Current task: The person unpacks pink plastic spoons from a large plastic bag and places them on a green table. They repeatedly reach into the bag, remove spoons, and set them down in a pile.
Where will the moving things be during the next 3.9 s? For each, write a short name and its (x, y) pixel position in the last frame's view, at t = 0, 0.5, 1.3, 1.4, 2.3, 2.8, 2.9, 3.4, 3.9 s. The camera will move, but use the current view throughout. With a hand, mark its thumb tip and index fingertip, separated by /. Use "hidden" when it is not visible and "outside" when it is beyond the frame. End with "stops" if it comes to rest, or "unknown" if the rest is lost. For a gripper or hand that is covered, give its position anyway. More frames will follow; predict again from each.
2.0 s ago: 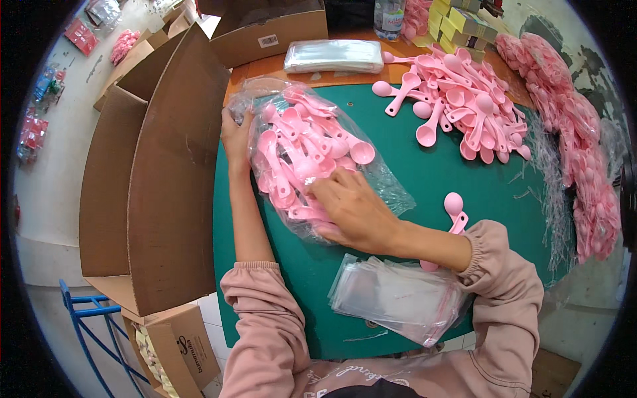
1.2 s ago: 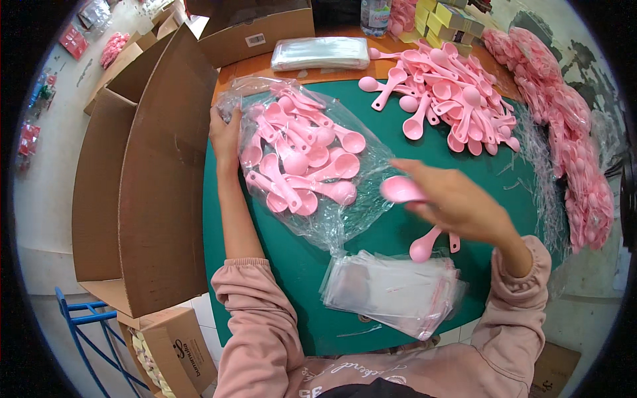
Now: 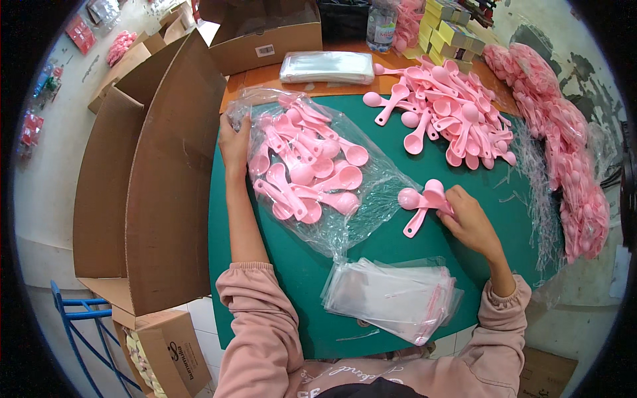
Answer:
large clear plastic bag: (317, 169) (314, 169) (301, 155) (297, 152) (284, 163) stops
bunch of pink plastic spoons: hidden hidden hidden hidden (400, 203) (412, 183) (419, 175) (426, 164) hidden
left hand: (247, 116)/(235, 110) (246, 116)/(234, 109) (234, 105)/(239, 96) (233, 106)/(240, 97) (196, 127)/(211, 112) unknown
right hand: (435, 221)/(446, 203) (431, 207)/(437, 191) (335, 193)/(312, 169) (312, 177)/(301, 142) (411, 224)/(414, 192) (413, 203)/(413, 202) (423, 195)/(419, 196) (437, 180)/(431, 181) (428, 231)/(411, 184)

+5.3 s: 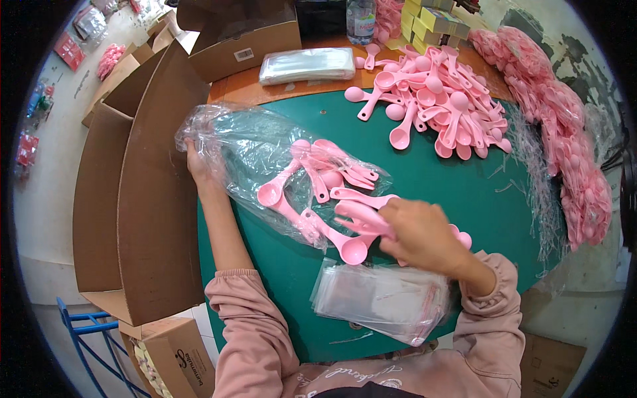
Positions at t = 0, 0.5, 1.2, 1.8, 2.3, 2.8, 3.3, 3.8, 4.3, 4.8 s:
bunch of pink plastic spoons: (366, 198) (366, 198) (412, 193) (456, 174) (368, 189) (372, 189) (450, 45) hidden hidden hidden
bunch of pink plastic spoons: (457, 240) (457, 240) (457, 240) (457, 240) (457, 240) (457, 240) (457, 240) (422, 234) (347, 178) (380, 164)
right hand: (392, 235)/(392, 217) (417, 163)/(403, 121) (433, 195)/(431, 186) (473, 182)/(469, 162) (369, 211)/(386, 193) (380, 206)/(385, 194) (469, 59)/(466, 35) (447, 244)/(437, 232) (359, 186)/(354, 166) (395, 186)/(402, 171)

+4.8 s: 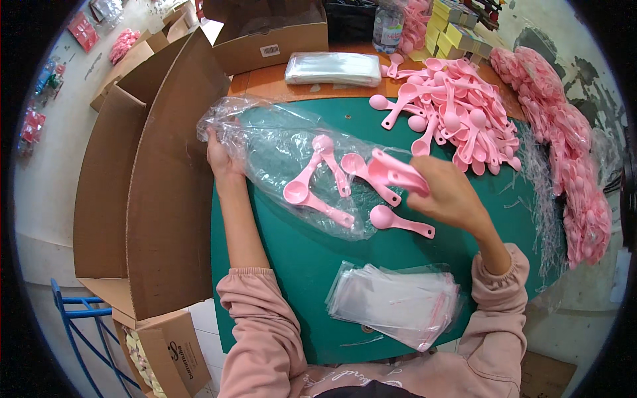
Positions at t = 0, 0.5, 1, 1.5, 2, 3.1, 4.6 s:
large clear plastic bag: (299, 164) (303, 166) (306, 166) (305, 163) (309, 169) (536, 132) hidden
bunch of pink plastic spoons: (400, 173) (408, 224) hidden hidden hidden hidden hidden
bunch of pink plastic spoons: (324, 184) (324, 184) (324, 184) (318, 185) (477, 84) hidden hidden
left hand: (207, 129)/(221, 116) (207, 129)/(221, 116) (206, 131)/(220, 118) (211, 126)/(225, 112) (208, 127)/(222, 115) (408, 186)/(417, 120) (302, 124)/(306, 120)
right hand: (413, 195)/(420, 181) (423, 235)/(423, 216) (427, 174)/(415, 155) (326, 203)/(314, 174) (464, 109)/(448, 84) (556, 139)/(561, 129) (451, 45)/(479, 29)

